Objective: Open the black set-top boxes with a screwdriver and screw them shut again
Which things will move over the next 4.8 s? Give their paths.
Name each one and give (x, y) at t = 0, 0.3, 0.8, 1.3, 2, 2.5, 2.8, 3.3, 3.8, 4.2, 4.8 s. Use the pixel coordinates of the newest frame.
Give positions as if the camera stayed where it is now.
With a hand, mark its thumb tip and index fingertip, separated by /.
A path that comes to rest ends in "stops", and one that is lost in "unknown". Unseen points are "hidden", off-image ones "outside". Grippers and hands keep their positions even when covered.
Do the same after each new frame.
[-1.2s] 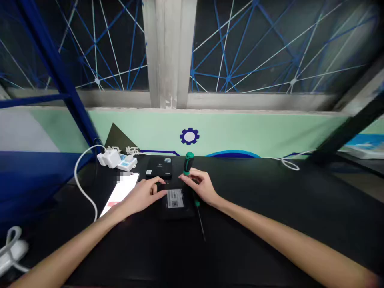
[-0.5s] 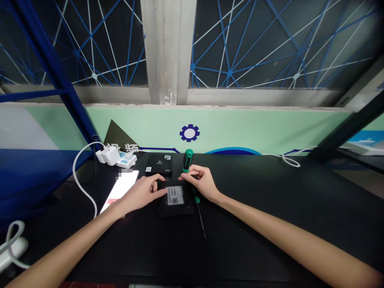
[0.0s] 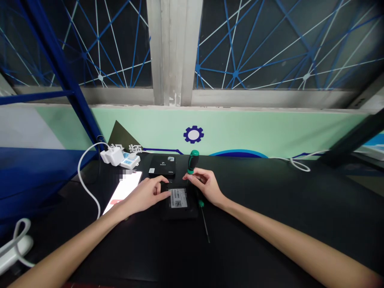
long green and black screwdriver: (191, 169) (199, 170) (215, 181) (217, 178) (208, 181) (207, 180) (211, 179) (206, 167) (201, 176) (201, 176) (198, 178)
left hand: (172, 192)/(170, 186) (172, 192)/(170, 186) (172, 192)/(170, 185) (171, 192)/(170, 185) (175, 186)/(175, 182) (177, 183)/(174, 189) (168, 181)/(166, 184) (169, 186)/(167, 186) (167, 192)/(155, 195) (164, 195)/(151, 199) (168, 194)/(155, 208)
right hand: (187, 177)/(188, 181) (185, 177)/(188, 181) (190, 171)/(194, 179) (194, 168)/(199, 180) (185, 175)/(194, 187) (183, 178)/(192, 189) (187, 172)/(197, 187) (185, 172)/(203, 183) (182, 187)/(203, 190) (183, 187)/(204, 189) (183, 184)/(201, 187)

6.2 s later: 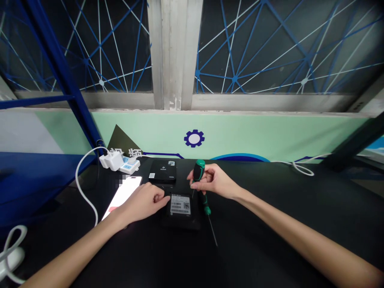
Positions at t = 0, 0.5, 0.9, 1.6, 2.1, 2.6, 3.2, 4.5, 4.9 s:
left hand: (169, 197)/(152, 203) (169, 197)/(152, 203) (169, 197)/(152, 205) (169, 197)/(153, 205) (169, 197)/(153, 204) (169, 196)/(154, 205) (169, 197)/(152, 205) (171, 196)/(172, 188) (171, 196)/(171, 188)

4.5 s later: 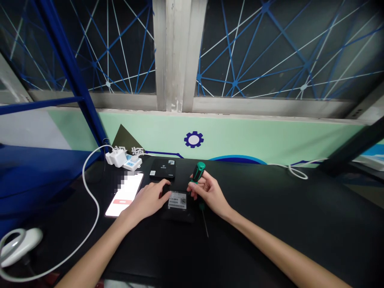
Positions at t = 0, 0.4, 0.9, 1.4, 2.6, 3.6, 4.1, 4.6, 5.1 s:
right hand: (189, 183)/(191, 179) (191, 182)/(187, 179) (193, 182)/(193, 179) (195, 184)/(197, 182) (193, 187)/(198, 186) (194, 187)/(194, 189) (194, 188)/(201, 190) (194, 187)/(200, 192) (195, 186)/(198, 192)

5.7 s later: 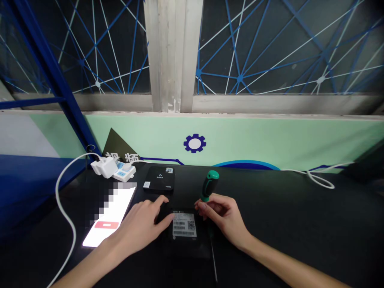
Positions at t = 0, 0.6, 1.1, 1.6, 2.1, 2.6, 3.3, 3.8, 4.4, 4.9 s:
long green and black screwdriver: (206, 195) (204, 194) (205, 194) (204, 194) (205, 195) (204, 195) (215, 185) (221, 196) (215, 202) (206, 203)
left hand: (172, 213)/(167, 204) (172, 214)/(168, 204) (172, 214)/(167, 203) (172, 215)/(167, 204) (172, 214)/(168, 203) (172, 214)/(168, 203) (171, 214)/(167, 204) (172, 214)/(167, 203) (171, 214)/(170, 200) (171, 213)/(173, 196)
right hand: (198, 204)/(197, 211) (194, 205)/(196, 210) (195, 208)/(204, 212) (196, 205)/(199, 213) (194, 209)/(198, 210) (195, 207)/(201, 211) (206, 193)/(203, 197) (206, 192)/(203, 195) (212, 192)/(207, 198) (198, 197)/(195, 202)

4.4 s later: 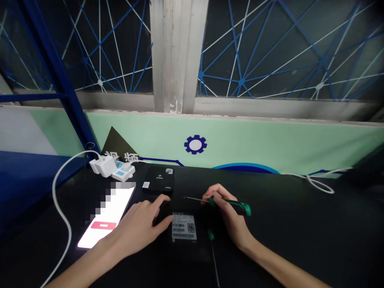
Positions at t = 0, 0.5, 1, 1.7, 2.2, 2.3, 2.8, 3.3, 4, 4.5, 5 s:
long green and black screwdriver: (217, 203) (207, 205) (212, 203) (232, 214) (224, 217) (225, 220) (215, 230) stops
shorter green and black screwdriver: (211, 236) (211, 236) (211, 236) (211, 236) (211, 236) (211, 236) (211, 236) (211, 233) (210, 205) (208, 198) (213, 187)
left hand: (171, 215)/(170, 201) (171, 215)/(173, 197) (172, 217)/(168, 203) (169, 224)/(168, 211) (171, 220)/(175, 207) (171, 216)/(177, 207) (172, 223)/(177, 208) (171, 214)/(177, 207) (174, 223)/(178, 208) (175, 224)/(178, 207) (176, 256)/(180, 206)
right hand: (214, 193)/(208, 199) (199, 198)/(195, 204) (210, 192)/(206, 203) (222, 178)/(220, 189) (211, 193)/(208, 195) (210, 195)/(206, 197) (207, 224)/(198, 202) (209, 241)/(197, 208) (209, 192)/(211, 178) (212, 187)/(212, 176) (223, 179)/(224, 178)

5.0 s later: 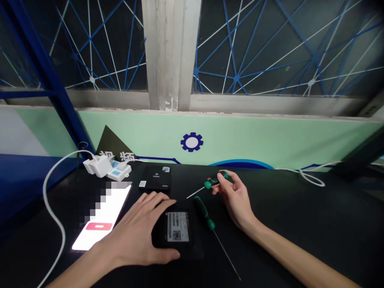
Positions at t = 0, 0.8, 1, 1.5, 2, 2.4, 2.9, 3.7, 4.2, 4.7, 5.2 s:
shorter green and black screwdriver: (209, 184) (212, 184) (206, 179) (189, 175) (196, 175) (195, 174) (194, 176) (192, 177) (192, 178) (192, 177) (201, 172)
left hand: (173, 254)/(177, 204) (171, 268)/(179, 205) (171, 268)/(178, 205) (173, 268)/(175, 203) (171, 269)/(175, 205) (168, 272)/(176, 208) (167, 273)/(180, 209) (168, 266)/(180, 207) (168, 268)/(180, 208) (168, 270)/(180, 210) (170, 267)/(179, 209)
right hand: (219, 175)/(220, 175) (218, 173)/(227, 174) (210, 167)/(217, 165) (188, 165)/(188, 166) (194, 171)/(191, 175) (192, 172)/(191, 177) (191, 169)/(187, 178) (189, 171)/(192, 188) (189, 173)/(187, 182) (189, 174)/(189, 183) (199, 168)/(196, 174)

